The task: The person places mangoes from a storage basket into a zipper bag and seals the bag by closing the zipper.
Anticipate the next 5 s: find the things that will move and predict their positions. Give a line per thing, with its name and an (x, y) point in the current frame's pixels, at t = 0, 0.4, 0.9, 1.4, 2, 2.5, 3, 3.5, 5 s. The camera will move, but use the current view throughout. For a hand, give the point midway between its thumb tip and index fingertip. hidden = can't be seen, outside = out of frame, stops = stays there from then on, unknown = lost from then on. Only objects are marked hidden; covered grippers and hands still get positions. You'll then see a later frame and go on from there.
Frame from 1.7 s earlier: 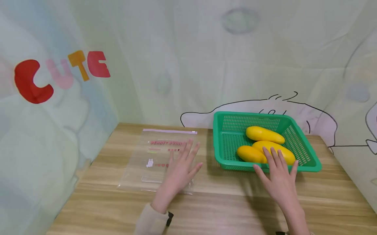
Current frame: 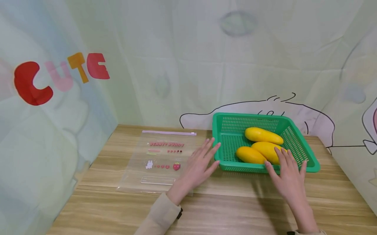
right hand: (263, 153) (270, 152) (275, 152) (281, 154) (290, 154) (292, 152) (295, 152) (303, 153) (303, 153)

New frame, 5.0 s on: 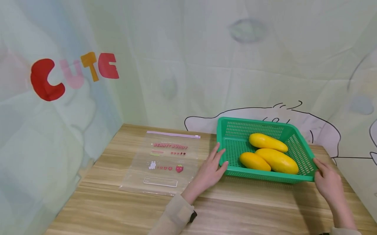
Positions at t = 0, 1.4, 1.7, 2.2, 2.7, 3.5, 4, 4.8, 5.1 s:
left hand: (218, 154) (218, 157) (218, 158) (218, 159) (219, 159) (219, 160) (219, 160) stops
right hand: (308, 162) (310, 165) (310, 165) (310, 166) (310, 166) stops

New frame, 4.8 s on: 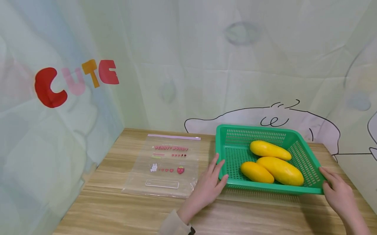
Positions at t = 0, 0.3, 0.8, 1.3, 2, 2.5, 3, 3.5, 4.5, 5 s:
left hand: (218, 166) (218, 167) (219, 167) (219, 167) (219, 166) (217, 161) (206, 159) (196, 157) (182, 153) (179, 153)

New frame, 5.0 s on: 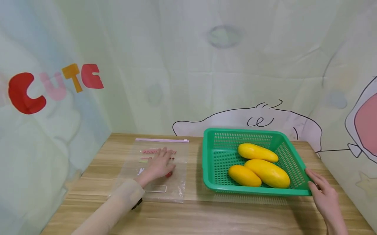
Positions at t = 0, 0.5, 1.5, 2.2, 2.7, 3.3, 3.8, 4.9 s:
left hand: (167, 157) (163, 157) (163, 160) (162, 161) (162, 162) (161, 163) stops

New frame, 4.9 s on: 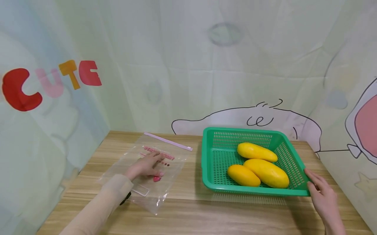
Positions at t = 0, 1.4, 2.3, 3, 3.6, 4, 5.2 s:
left hand: (158, 164) (155, 168) (152, 169) (151, 171) (150, 172) (150, 172) (154, 169)

